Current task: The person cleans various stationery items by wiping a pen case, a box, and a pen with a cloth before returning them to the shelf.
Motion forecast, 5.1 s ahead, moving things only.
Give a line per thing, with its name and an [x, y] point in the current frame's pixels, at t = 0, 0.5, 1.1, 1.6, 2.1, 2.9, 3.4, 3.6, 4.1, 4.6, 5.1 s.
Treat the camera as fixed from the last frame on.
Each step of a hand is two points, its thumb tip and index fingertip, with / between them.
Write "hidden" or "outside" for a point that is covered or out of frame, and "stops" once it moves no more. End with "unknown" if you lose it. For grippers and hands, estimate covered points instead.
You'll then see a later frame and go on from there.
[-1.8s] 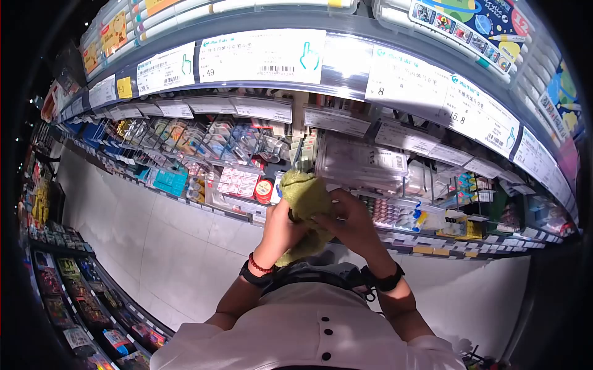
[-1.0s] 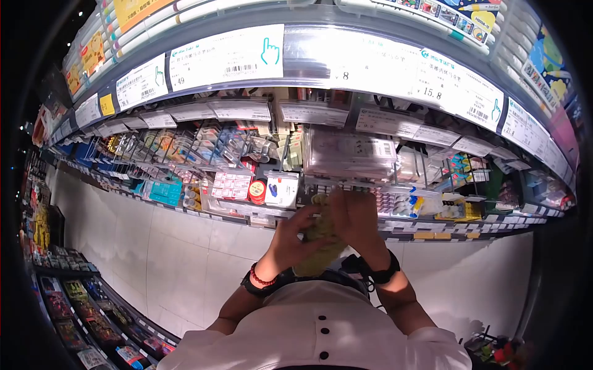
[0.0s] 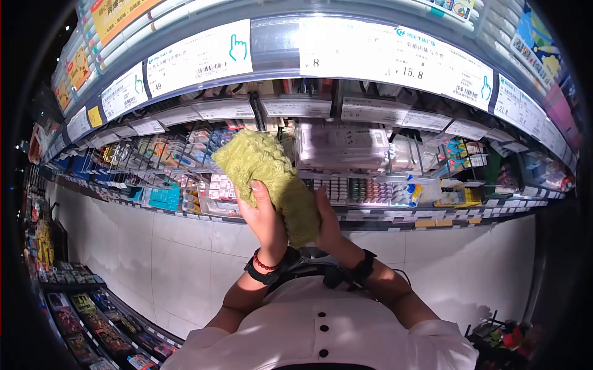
yellow-green cloth: [267, 180] [259, 177] [259, 169] [315, 180] [265, 190] [253, 194] [248, 196] stops
clear lilac pen case: hidden hidden hidden hidden [416, 164] [421, 163] [422, 172] [422, 171] [425, 167] [426, 173] [423, 161]
left hand: [251, 184]/[253, 172] [278, 197]/[286, 182] [257, 194]/[269, 179] [313, 207]/[301, 184] [246, 195]/[245, 187] [234, 198]/[234, 190] stops
right hand: [324, 183]/[291, 190] [315, 199]/[309, 193] [301, 211]/[303, 193] [314, 197]/[317, 178] [420, 155]/[441, 129] [434, 142]/[460, 126] [429, 155]/[448, 127] [435, 155]/[455, 125] [449, 146]/[458, 123] [442, 146]/[450, 126] [444, 131]/[451, 125]

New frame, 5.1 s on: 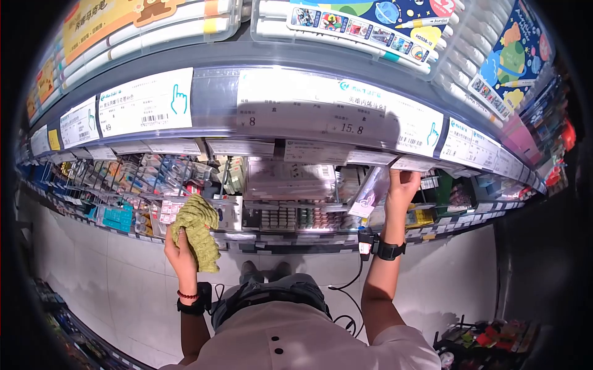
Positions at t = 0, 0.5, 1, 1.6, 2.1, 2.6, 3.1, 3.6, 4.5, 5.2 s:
yellow-green cloth: [197, 228] [189, 226] [176, 230] [196, 242] [206, 251] [217, 246] [227, 253] [210, 265] [221, 265] [241, 242]
clear lilac pen case: [370, 192] [345, 183] hidden hidden hidden hidden hidden hidden hidden hidden
clear lilac pen case: hidden [290, 173] [270, 174] [266, 192] [230, 236] [248, 221] [274, 202] [216, 228] [242, 242] hidden
left hand: [181, 229]/[182, 224] [164, 236]/[173, 226] [176, 221]/[193, 200] [189, 233]/[197, 219] [195, 235]/[209, 222] [199, 242]/[210, 225] [200, 261]/[212, 243] [220, 252]/[217, 231] [224, 271]/[221, 241] [245, 270]/[232, 220]
right hand: [392, 163]/[400, 156] [369, 173]/[371, 169] [296, 185]/[294, 160] [293, 219]/[296, 195] [252, 234]/[239, 219] [249, 235]/[244, 218] [269, 218]/[277, 195] [224, 254]/[223, 233] [258, 217]/[249, 214] [248, 210]/[245, 199]

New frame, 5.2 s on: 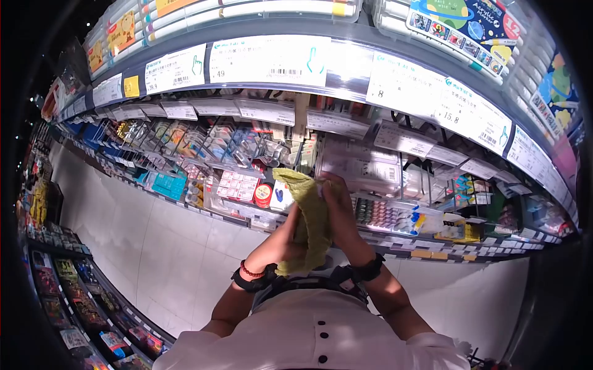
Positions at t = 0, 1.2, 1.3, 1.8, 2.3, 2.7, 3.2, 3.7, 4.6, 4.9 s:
yellow-green cloth: [309, 220] [274, 195] [275, 192] [285, 193] [301, 190] [302, 198] [325, 220] [310, 226] [292, 219] [292, 209]
clear lilac pen case: hidden [302, 238] [305, 237] [281, 180] [277, 168] [289, 172] [346, 178] [417, 198] hidden hidden
left hand: [306, 249]/[304, 198] [265, 192]/[266, 176] [272, 191]/[270, 177] [280, 193]/[280, 182] [288, 190]/[296, 179] [298, 193]/[311, 186] [328, 234]/[337, 221] [313, 223]/[311, 207] [294, 214]/[297, 207] [277, 205]/[281, 192]
right hand: [322, 189]/[320, 179] [295, 249]/[292, 231] [298, 242]/[296, 231] [305, 230]/[306, 219] [321, 207]/[327, 215] [300, 222]/[317, 181] [347, 189]/[352, 181] [431, 181]/[449, 167] [447, 172]/[458, 164] [399, 183]/[409, 171]

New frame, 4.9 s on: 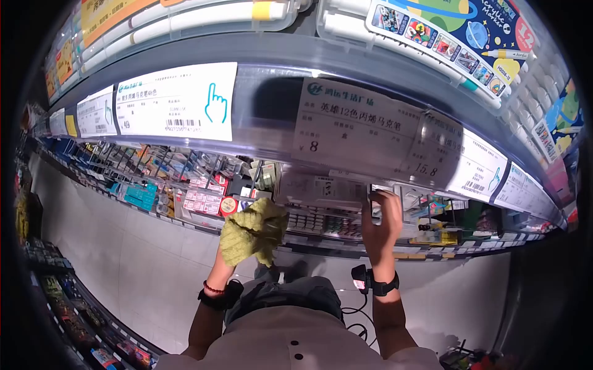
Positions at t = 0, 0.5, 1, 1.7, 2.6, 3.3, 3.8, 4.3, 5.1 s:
yellow-green cloth: [252, 232] [224, 231] [238, 235] [290, 245] [283, 250] [245, 218] [244, 211] [253, 218] [287, 241]
clear lilac pen case: [322, 190] [312, 192] [273, 217] [275, 239] [281, 294] [239, 197] [219, 184] [252, 196] [315, 218]
left hand: [235, 230]/[240, 215] [193, 233]/[209, 216] [246, 227]/[239, 206] [255, 233]/[272, 223] [294, 251]/[281, 206] [241, 210]/[228, 194] [232, 204]/[228, 194] [244, 212]/[253, 204] [291, 248]/[294, 238]
right hand: [365, 205]/[375, 194] [333, 210]/[342, 187] [286, 228]/[283, 222] [310, 235]/[299, 206] [302, 200]/[291, 206] [261, 237]/[260, 228] [265, 235]/[265, 228] [253, 280]/[260, 236] [312, 229]/[321, 212]

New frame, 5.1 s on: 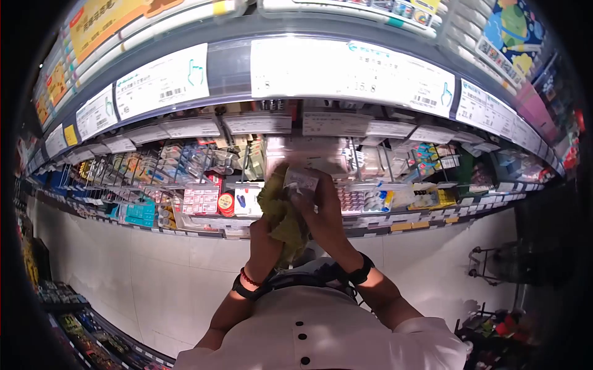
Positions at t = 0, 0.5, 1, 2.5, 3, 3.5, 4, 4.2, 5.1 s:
yellow-green cloth: [280, 213] [276, 221] [258, 225] [256, 226] [249, 214] [224, 222] [228, 227] [246, 215] [283, 219]
clear lilac pen case: [301, 183] [386, 168] [380, 161] [389, 162] hidden hidden hidden hidden hidden
clear pink pen case: hidden hidden hidden hidden [302, 160] [292, 163] [252, 218] [252, 216] [282, 262]
left hand: [285, 218]/[287, 209] [261, 215]/[265, 210] [240, 218]/[245, 211] [236, 217]/[243, 214] [218, 218]/[227, 209] [193, 232]/[204, 212] [234, 211]/[240, 195] [235, 210]/[242, 195] [288, 231]/[269, 185]
right hand: [301, 195]/[306, 177] [406, 148]/[417, 133] [409, 133]/[415, 123] [408, 132]/[422, 125] [353, 156]/[356, 150] [306, 183]/[305, 158] [260, 219]/[260, 220] [275, 216]/[278, 232] [288, 182]/[290, 175]

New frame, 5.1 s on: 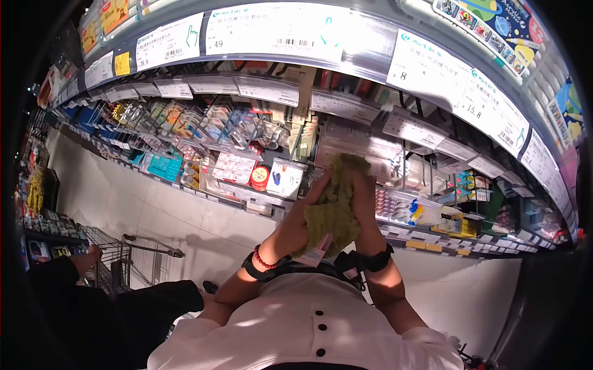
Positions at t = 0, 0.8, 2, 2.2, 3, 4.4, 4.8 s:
yellow-green cloth: [334, 208] [323, 178] [303, 174] [321, 182] [337, 201] [269, 194] [251, 196]
clear pink pen case: [317, 250] [322, 157] [278, 147] [291, 151] [409, 192] hidden hidden
left hand: [336, 221]/[329, 171] [323, 187]/[315, 166] [304, 179]/[299, 164] [308, 184]/[318, 176] [324, 211]/[326, 205] [244, 193]/[259, 180] [215, 194]/[239, 176]
right hand: [343, 172]/[344, 166] [324, 197]/[332, 177] [330, 200]/[337, 183] [337, 189]/[342, 183] [435, 180]/[447, 168] [378, 175]/[380, 168] [358, 167]/[360, 158]

